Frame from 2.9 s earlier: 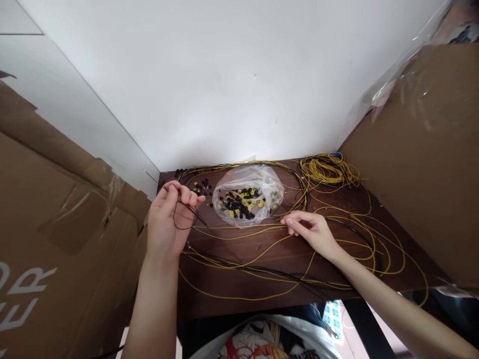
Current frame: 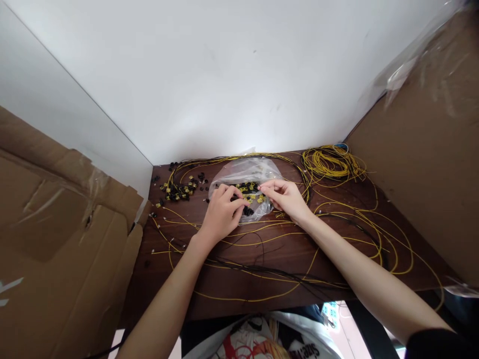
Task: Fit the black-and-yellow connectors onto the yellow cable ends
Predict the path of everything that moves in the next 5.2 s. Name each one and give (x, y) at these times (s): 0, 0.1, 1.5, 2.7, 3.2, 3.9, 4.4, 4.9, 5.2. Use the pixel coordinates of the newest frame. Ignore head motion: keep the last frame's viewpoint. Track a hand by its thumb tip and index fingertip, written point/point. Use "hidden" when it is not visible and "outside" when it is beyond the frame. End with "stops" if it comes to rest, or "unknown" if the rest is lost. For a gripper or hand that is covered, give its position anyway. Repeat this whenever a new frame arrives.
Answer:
thin black cable: (263, 249) (265, 249) (297, 258) stops
right hand: (260, 188)/(259, 191) (260, 189)/(259, 192) (256, 198)/(257, 201) stops

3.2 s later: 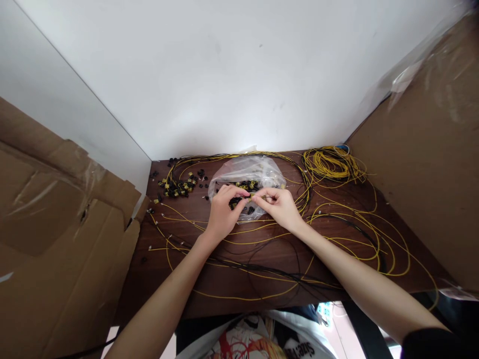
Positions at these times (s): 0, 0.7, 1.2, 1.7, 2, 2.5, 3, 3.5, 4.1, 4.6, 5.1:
thin black cable: (297, 259) (298, 260) (298, 261) (299, 261) (298, 260) (299, 260) (299, 262) (300, 262) (249, 269) (247, 252) (240, 241)
small black-and-yellow connector: (249, 196) (250, 197) (251, 197) (250, 196) (249, 196) (250, 197) (247, 195) (251, 197) (242, 190) (241, 180) (246, 181)
left hand: (247, 199)/(250, 197) (248, 199)/(250, 196) (249, 200)/(251, 197) (248, 200)/(251, 196) (249, 200)/(252, 195) (249, 200)/(252, 196) (245, 197)/(247, 192) (249, 200)/(251, 195) (241, 192)/(244, 187) (239, 180)/(245, 177) (245, 184)/(248, 182)
right hand: (253, 198)/(253, 202) (255, 198)/(255, 201) (255, 197)/(256, 201) (254, 198)/(255, 202) (255, 198)/(255, 202) (253, 198)/(254, 201) (256, 196)/(256, 200) (254, 197)/(253, 201) (249, 199)/(245, 203) (243, 184)/(241, 189) (249, 181)/(249, 182)

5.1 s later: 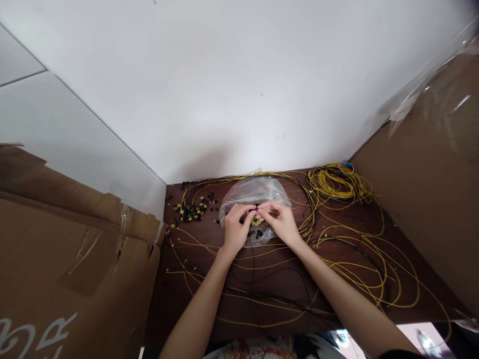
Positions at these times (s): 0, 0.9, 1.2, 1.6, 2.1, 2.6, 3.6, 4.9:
thin black cable: (253, 269) (247, 279) (305, 288) (307, 287) (307, 286) (305, 285) (304, 287) (301, 283)
right hand: (258, 210)/(259, 209) (269, 204)/(268, 200) (261, 212)/(259, 210) (265, 207)/(265, 207) (260, 213)/(260, 211) (263, 212)/(261, 210) (266, 208)/(265, 208) outside

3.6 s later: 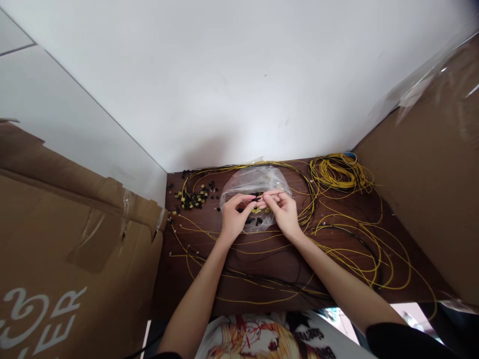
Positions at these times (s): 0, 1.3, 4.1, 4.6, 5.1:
thin black cable: (299, 269) (297, 266) (298, 265) (298, 264) (296, 258)
left hand: (256, 203)/(257, 199) (250, 202)/(254, 199) (256, 209)/(260, 208) stops
right hand: (265, 195)/(264, 195) (302, 340)/(298, 336) unknown

